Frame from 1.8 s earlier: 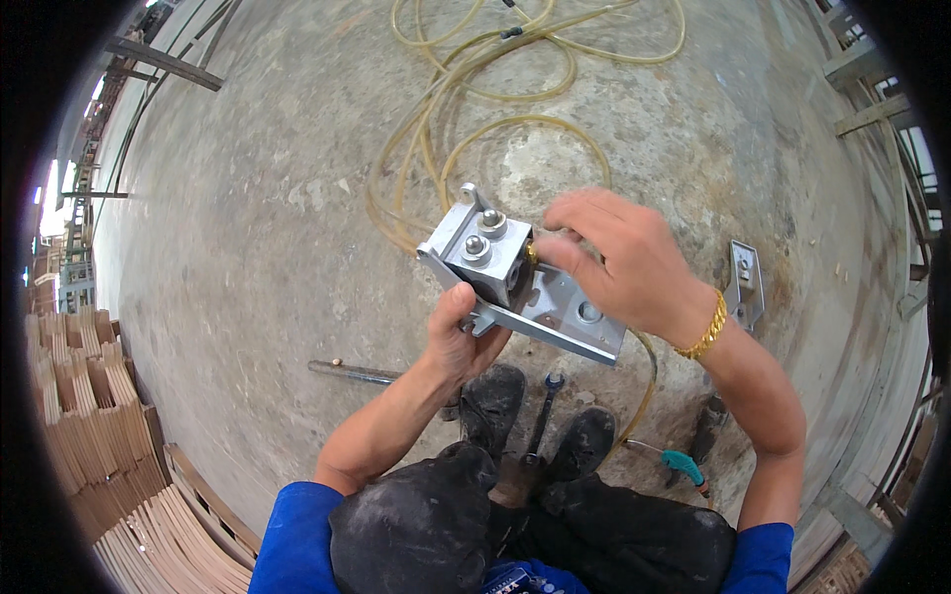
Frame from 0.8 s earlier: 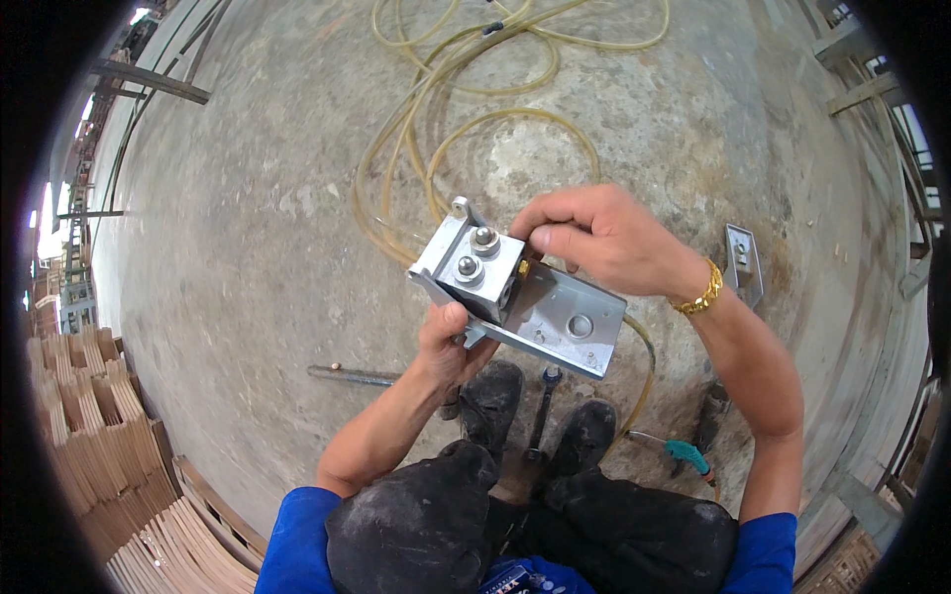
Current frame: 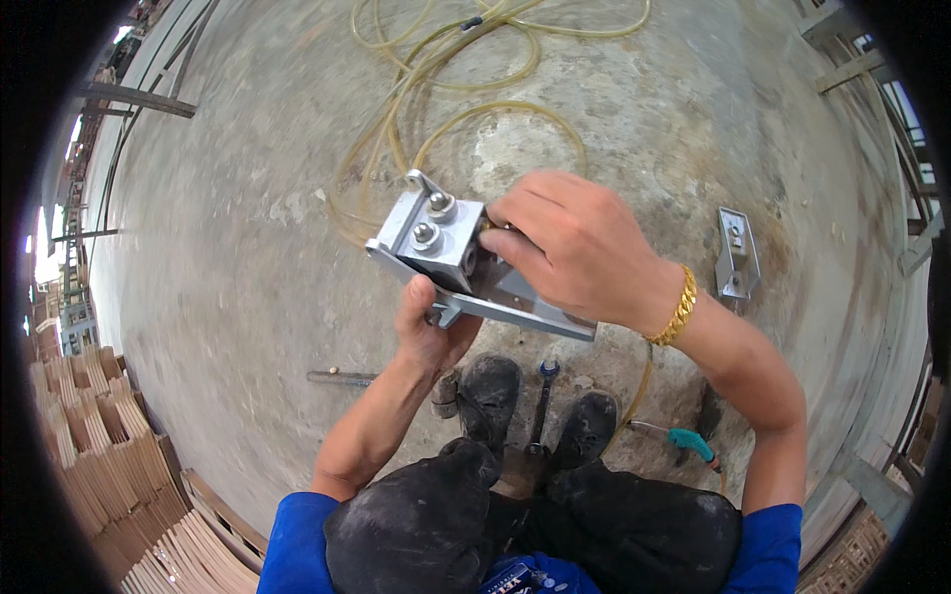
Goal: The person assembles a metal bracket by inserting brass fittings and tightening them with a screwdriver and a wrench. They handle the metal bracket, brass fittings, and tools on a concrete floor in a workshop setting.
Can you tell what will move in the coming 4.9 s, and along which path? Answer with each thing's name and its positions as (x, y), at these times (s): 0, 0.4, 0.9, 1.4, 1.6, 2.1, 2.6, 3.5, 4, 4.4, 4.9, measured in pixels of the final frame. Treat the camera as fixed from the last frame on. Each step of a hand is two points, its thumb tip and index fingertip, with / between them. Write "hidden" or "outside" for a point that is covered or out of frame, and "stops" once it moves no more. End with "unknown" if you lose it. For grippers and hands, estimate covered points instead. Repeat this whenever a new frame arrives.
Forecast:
metal bracket with valve block: (468, 267) (451, 236) (412, 265) (456, 254) (476, 253) (468, 248) (472, 253) (494, 263) (473, 254) (465, 245) (471, 246)
brass fitting: (484, 226) (472, 190) (395, 229) (448, 219) (472, 220) (495, 216) (503, 221) stops
brass fitting: hidden hidden hidden (556, 160) (521, 185) (495, 240) (501, 248) (518, 262) (506, 252) stops
left hand: (408, 281)/(466, 228) (380, 249)/(448, 196) (318, 278)/(383, 212) (362, 265)/(431, 207) (402, 259)/(452, 214) (434, 251)/(472, 213) (449, 259)/(472, 218) (466, 273)/(485, 228) (440, 267)/(471, 227) (431, 258)/(472, 218) (436, 261)/(467, 213)
right hand: (497, 244)/(512, 229) (486, 204)/(502, 190) (530, 264)/(531, 255) (568, 152)/(564, 145) (525, 192)/(529, 188) (502, 251)/(509, 236) (508, 259)/(507, 237) (525, 254)/(536, 246) (514, 268)/(534, 248) stops

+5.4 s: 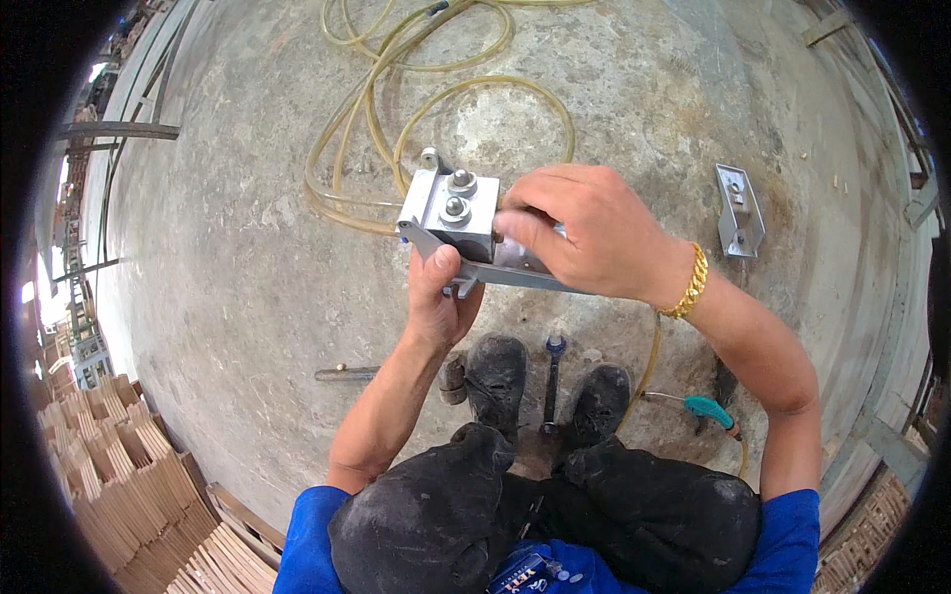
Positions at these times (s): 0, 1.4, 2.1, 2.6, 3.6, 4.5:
metal bracket with valve block: (468, 233) (389, 200) (430, 250) (490, 281) (509, 282) (495, 247)
brass fitting: hidden (359, 167) (420, 211) (505, 245) (524, 249) (520, 212)
brass fitting: (498, 236) (342, 196) (408, 245) (493, 280) (517, 283) (519, 250)
combination wrench: (551, 383) (556, 386) (639, 341) (687, 366) (715, 232) (640, 386)
left hand: (439, 246)/(463, 198) (278, 245)/(337, 182) (321, 271)/(412, 186) (392, 294)/(481, 222) (447, 322)/(489, 240) (451, 254)/(472, 214)
right hand: (507, 233)/(517, 216) (567, 385)/(565, 377) (628, 352)/(618, 346) (604, 386)/(657, 350) (638, 245)/(649, 208) (562, 390)/(610, 359)

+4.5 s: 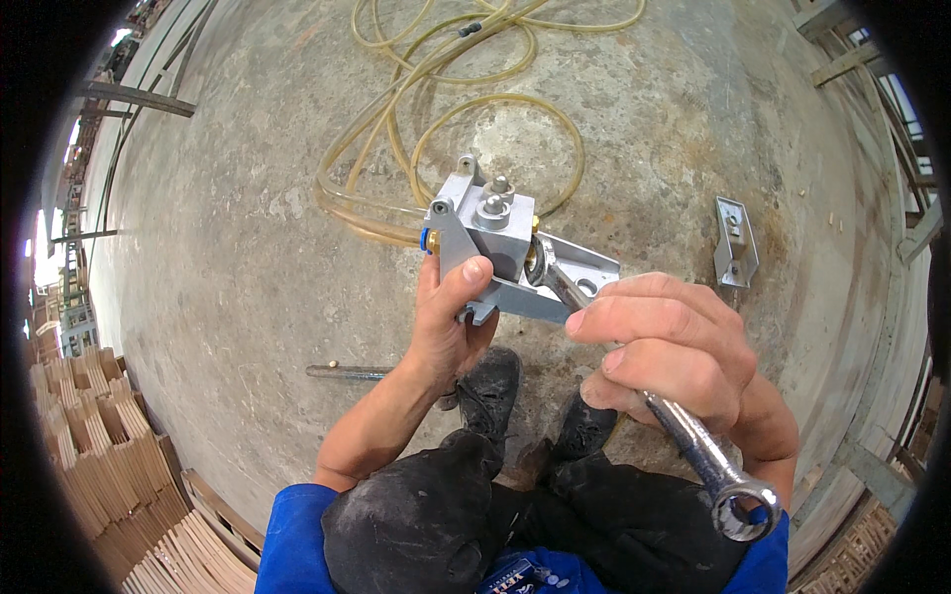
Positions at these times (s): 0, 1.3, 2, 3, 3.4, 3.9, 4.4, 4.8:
metal bracket with valve block: (508, 255) (418, 221) (462, 252) (542, 320) (545, 316) (552, 359) (550, 357) (529, 356)
brass fitting: (535, 224) (399, 188) (456, 223) hidden hidden hidden hidden hidden
brass fitting: (530, 260) (385, 214) (444, 246) hidden hidden hidden hidden hidden
combination wrench: (646, 379) (545, 372) (544, 395) stops
gray metal pedal cover: (734, 242) (734, 242) (734, 244) (572, 258) (555, 248) (584, 297) (581, 295) (563, 298)
left hand: (470, 256)/(488, 223) (323, 230)/(371, 169) (380, 247)/(425, 198) (495, 281)/(500, 222) (486, 270)/(506, 225) (556, 302)/(541, 266) (554, 303)/(539, 264) (538, 303)/(525, 262)
right hand: (571, 386)/(621, 353) (532, 372)/(546, 372) (735, 234)/(767, 226) (647, 360)/(658, 282) (660, 328)/(631, 252) (575, 328)/(581, 241) (571, 328)/(581, 244) (551, 326)/(558, 248)

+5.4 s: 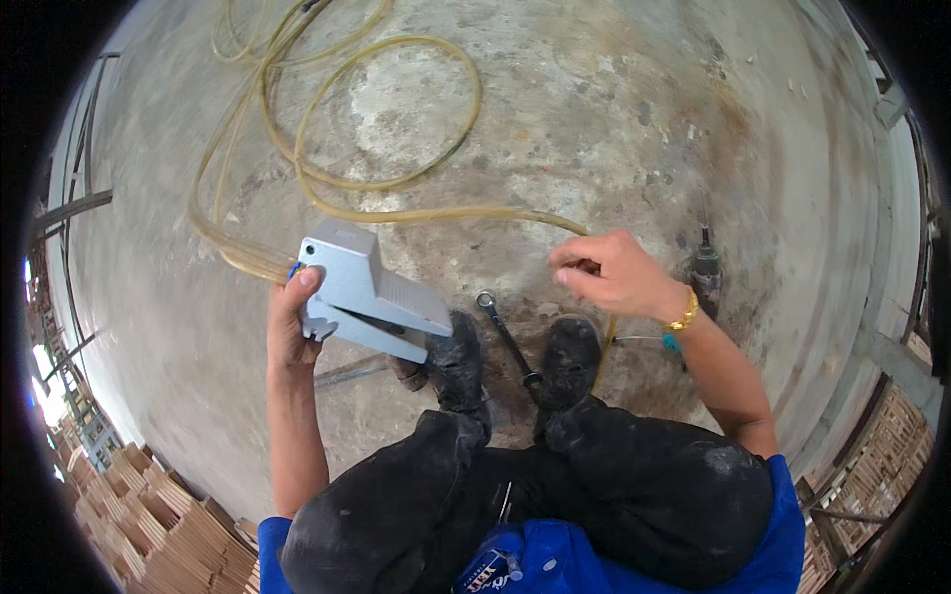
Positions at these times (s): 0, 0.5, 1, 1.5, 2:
metal bracket with valve block: (357, 330) (438, 329) (419, 337) (411, 332) (425, 335)
gray metal pedal cover: (369, 282) (453, 290) (432, 292) (427, 287) (443, 288)
small metal pin: hidden (552, 209) (552, 201) (546, 149) (501, 210)
left hand: (310, 269)/(323, 247) (427, 273)/(414, 253) (403, 284)/(391, 258) (401, 282)/(390, 257) (421, 283)/(408, 255)
right hand: (569, 266)/(557, 258) (558, 220)/(552, 203) (539, 204)/(543, 201) (536, 156)/(538, 144) (476, 214)/(473, 211)

